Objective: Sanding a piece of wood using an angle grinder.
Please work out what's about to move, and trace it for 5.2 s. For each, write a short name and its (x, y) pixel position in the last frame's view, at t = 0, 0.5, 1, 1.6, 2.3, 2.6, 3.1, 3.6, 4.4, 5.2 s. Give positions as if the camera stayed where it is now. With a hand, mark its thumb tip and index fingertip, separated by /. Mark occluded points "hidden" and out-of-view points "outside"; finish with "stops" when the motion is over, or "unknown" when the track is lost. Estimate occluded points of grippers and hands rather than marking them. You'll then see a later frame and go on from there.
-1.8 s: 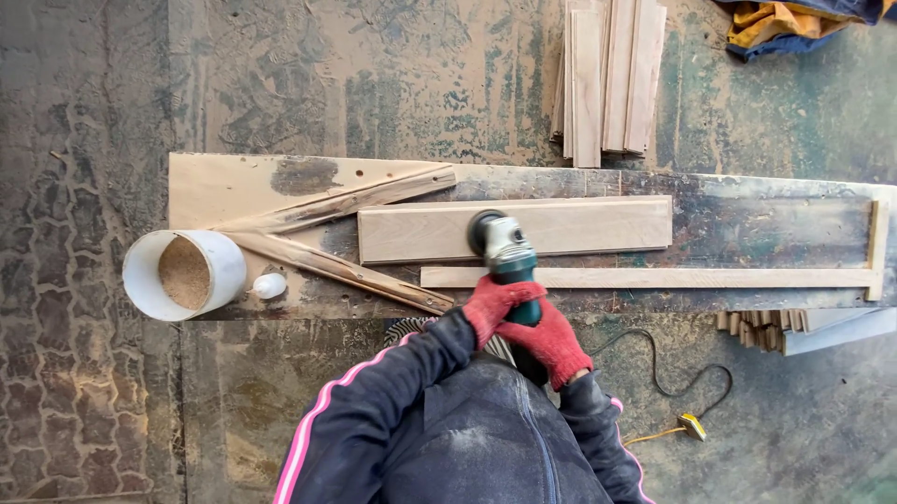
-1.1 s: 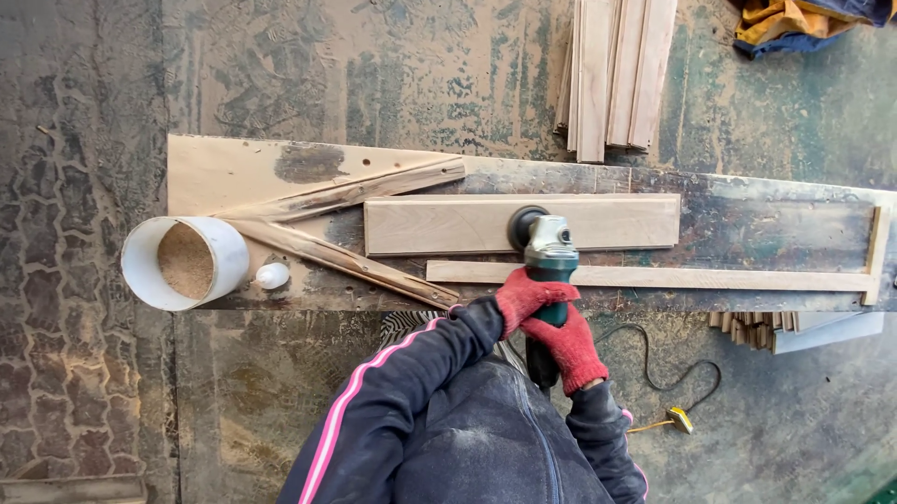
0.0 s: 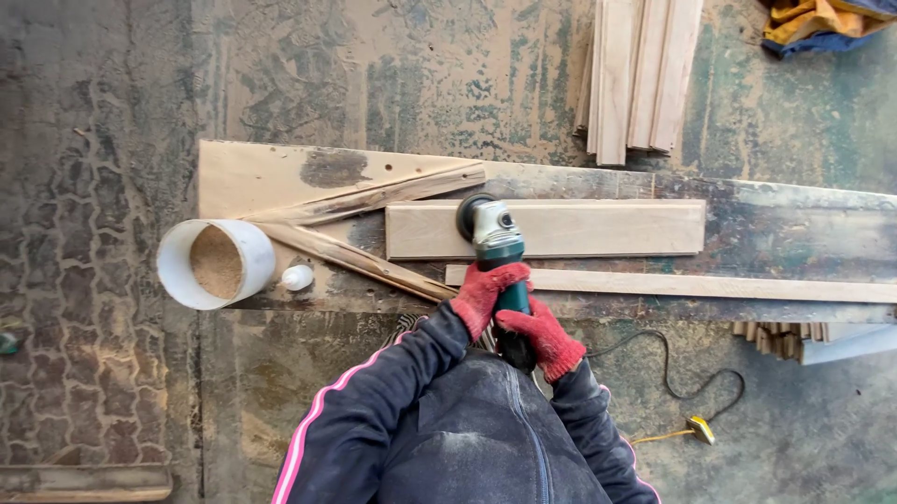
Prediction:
green angle grinder: (503, 266) (544, 258) (483, 262) (540, 252) (541, 256) (505, 269) (534, 270) (519, 263) (554, 256) (471, 257)
left hand: (534, 274)/(520, 264) (571, 259)/(555, 251) (504, 245)/(491, 242) (563, 256)/(549, 246) (565, 255)/(549, 247) (538, 264)/(521, 261) (571, 273)/(553, 265) (550, 262)/(532, 254) (577, 256)/(563, 249) (499, 244)/(484, 239)
right hand: (495, 317)/(501, 309) (532, 309)/(536, 301) (486, 306)/(492, 296) (524, 309)/(530, 303) (526, 305)/(533, 301) (505, 318)/(511, 309) (530, 322)/(534, 313) (514, 314)/(520, 305) (540, 304)/(545, 302) (476, 298)/(485, 293)

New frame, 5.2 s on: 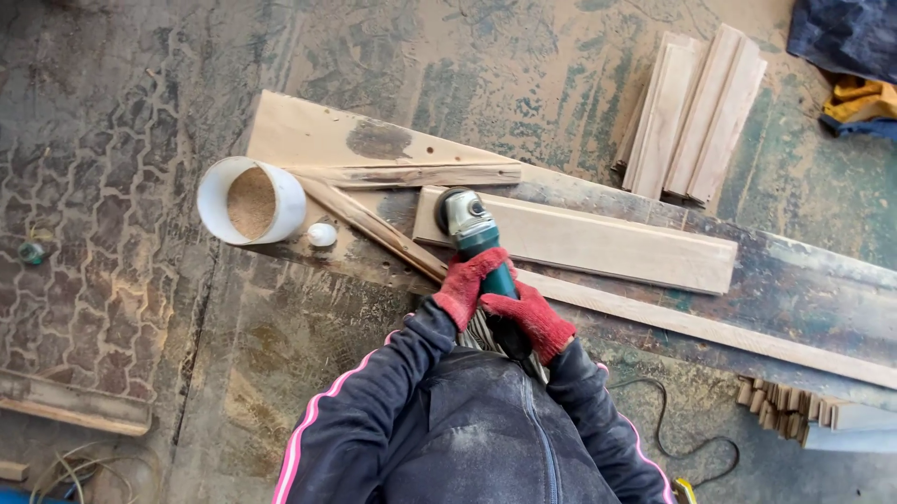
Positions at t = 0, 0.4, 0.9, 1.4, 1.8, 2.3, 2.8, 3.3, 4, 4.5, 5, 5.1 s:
green angle grinder: (486, 262) (605, 286) (508, 277) (568, 286) (558, 292) (570, 291) (596, 293) (546, 271) (586, 279) (495, 261) (581, 277) (602, 289)
left hand: (517, 254)/(502, 248) (633, 292)/(613, 278) (537, 277)/(522, 270) (596, 299)/(580, 279) (589, 301)/(571, 290) (603, 303)/(584, 288) (630, 308)/(610, 291) (573, 273)/(556, 261) (612, 285)/(594, 270) (525, 255)/(505, 248) (607, 282)/(588, 264) (625, 292)/(606, 275)
right hand: (484, 302)/(493, 300) (577, 318)/(579, 323) (496, 322)/(503, 317) (545, 327)/(550, 328) (540, 336)/(545, 329) (548, 333)/(553, 330) (571, 332)/(574, 334) (530, 312)/(535, 312) (561, 317)/(565, 326) (489, 303)/(498, 305) (562, 315)/(564, 320) (580, 322)/(580, 329)

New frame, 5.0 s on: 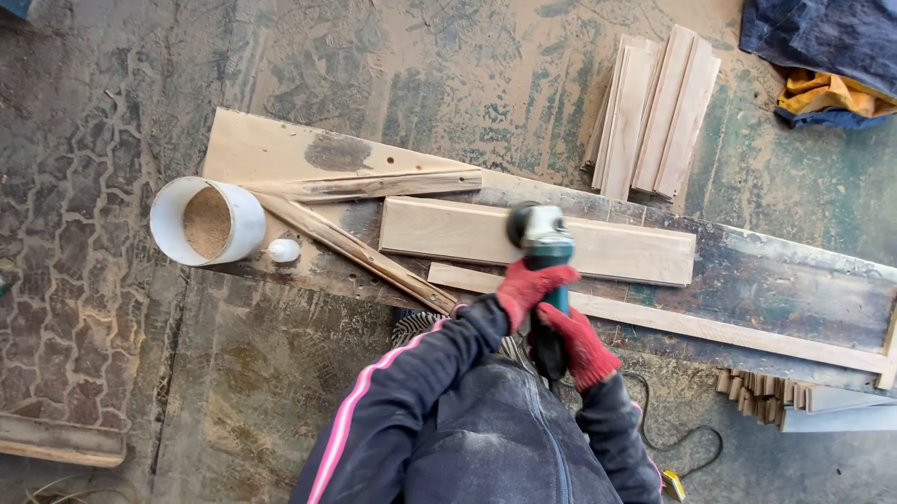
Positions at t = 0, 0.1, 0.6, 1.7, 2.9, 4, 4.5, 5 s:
green angle grinder: (548, 272) (568, 282) (458, 273) (489, 288) (546, 286) (455, 260) (624, 292) (745, 464)
wide grooved wooden plank: (538, 241) (538, 241) (538, 241) (538, 241) (538, 241) (538, 241) (538, 241) (543, 217)
left hand: (574, 275)/(556, 259) (591, 283)/(575, 268) (489, 269)/(475, 262) (519, 294)/(504, 282) (575, 297)/(558, 281) (486, 257)/(469, 248) (648, 326)/(636, 295) (539, 241)/(546, 188)
right hand: (529, 311)/(533, 315) (547, 316)/(548, 323) (455, 317)/(466, 317) (484, 330)/(493, 328) (526, 324)/(531, 326) (456, 302)/(467, 303) (581, 325)/(596, 312) (692, 469)/(712, 431)

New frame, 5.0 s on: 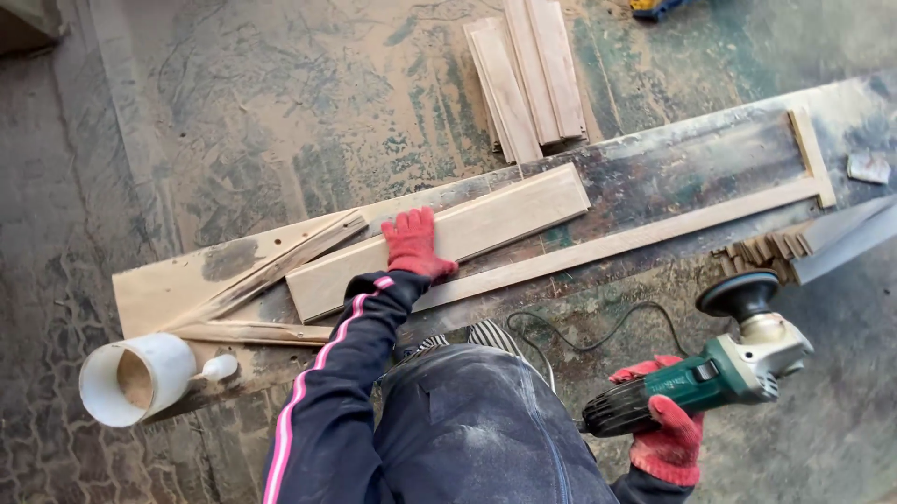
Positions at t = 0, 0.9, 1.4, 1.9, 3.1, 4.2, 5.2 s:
green angle grinder: (701, 378) (758, 316) (621, 301) (646, 309) (634, 314) (431, 309) (424, 289)
wide grooved wooden plank: (440, 241) (370, 130) (419, 273) (429, 253) (450, 258) (457, 245) (457, 245)
left hand: (453, 261)/(431, 214) (429, 178)/(424, 167) (447, 278)/(449, 281) (433, 307)/(439, 282) (441, 264)/(410, 232) (438, 314)/(448, 303) (440, 291)/(437, 283)
right hand: (656, 408)/(664, 360) (718, 374)/(720, 325) (620, 353)/(588, 309) (649, 355)/(612, 312) (636, 360)/(609, 324) (453, 376)/(454, 352) (414, 352)/(438, 329)

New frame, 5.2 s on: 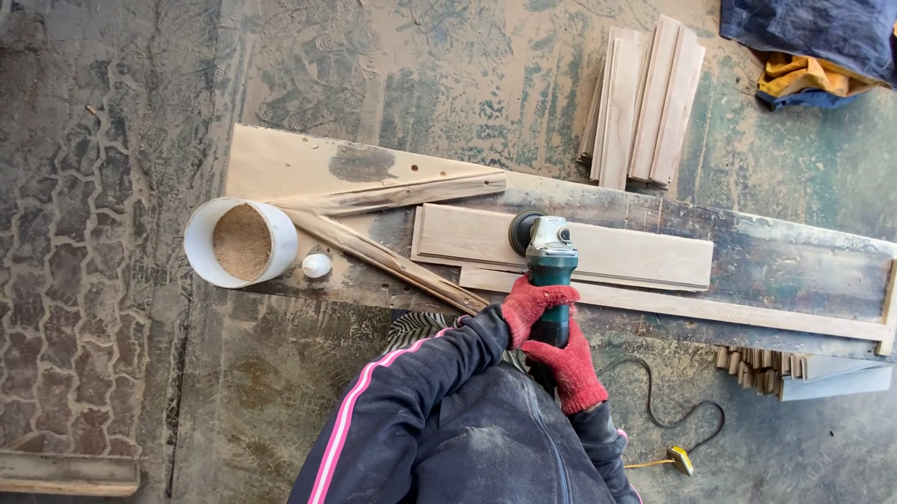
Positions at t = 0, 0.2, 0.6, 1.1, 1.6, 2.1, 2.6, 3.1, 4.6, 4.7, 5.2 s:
green angle grinder: (551, 284) (540, 278) (517, 277) (476, 278) (508, 276) (494, 278) (548, 281) (541, 278) (463, 285) (462, 285) (516, 288)
left hand: (575, 296)/(556, 282) (566, 289)/(548, 275) (542, 282)/(528, 272) (503, 273)/(487, 266) (537, 275)/(523, 267) (525, 274)/(512, 268) (576, 286)/(561, 279) (568, 285)/(553, 274) (490, 277)/(476, 272) (490, 278)/(476, 273) (541, 289)/(526, 280)
right hand: (520, 341)/(545, 328) (510, 338)/(536, 323) (493, 342)/(519, 322) (453, 345)/(482, 320) (484, 341)/(510, 322) (477, 344)/(502, 319) (519, 346)/(543, 330) (510, 343)/(536, 329) (449, 353)/(474, 322) (448, 351)/(475, 323) (485, 349)/(514, 331)

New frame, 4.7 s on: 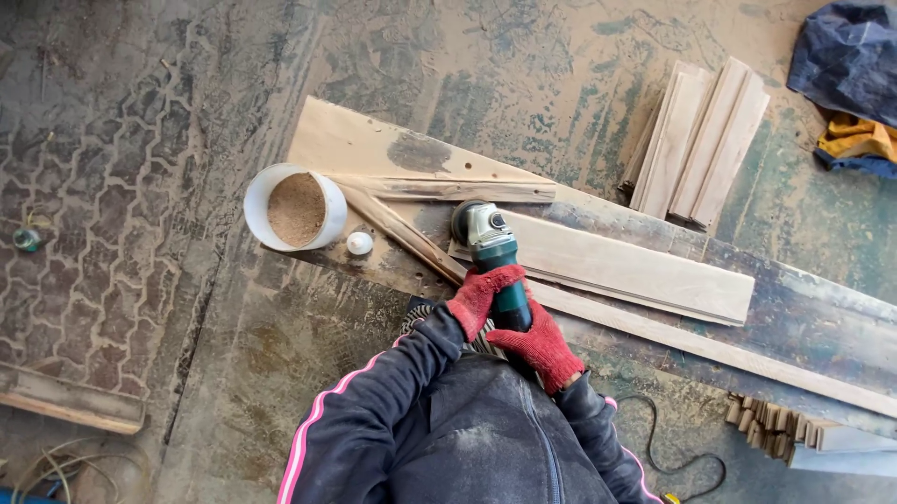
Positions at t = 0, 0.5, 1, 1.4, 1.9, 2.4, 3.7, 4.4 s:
green angle grinder: (500, 274) (552, 286) (521, 293) (547, 301) (512, 289) (531, 277) (549, 283) (537, 280)
left hand: (532, 271)/(513, 267) (579, 290)/(562, 281) (548, 295)/(533, 283) (565, 301)/(560, 296) (543, 290)/(527, 279) (561, 282)/(543, 272) (578, 288)/(560, 277) (563, 282)/(548, 271)
right hand: (479, 335)/(506, 314) (513, 340)/(541, 329) (497, 354)/(521, 330) (522, 364)/(538, 340) (489, 353)/(514, 327) (501, 340)/(527, 323) (514, 343)/(541, 334) (505, 342)/(533, 331)

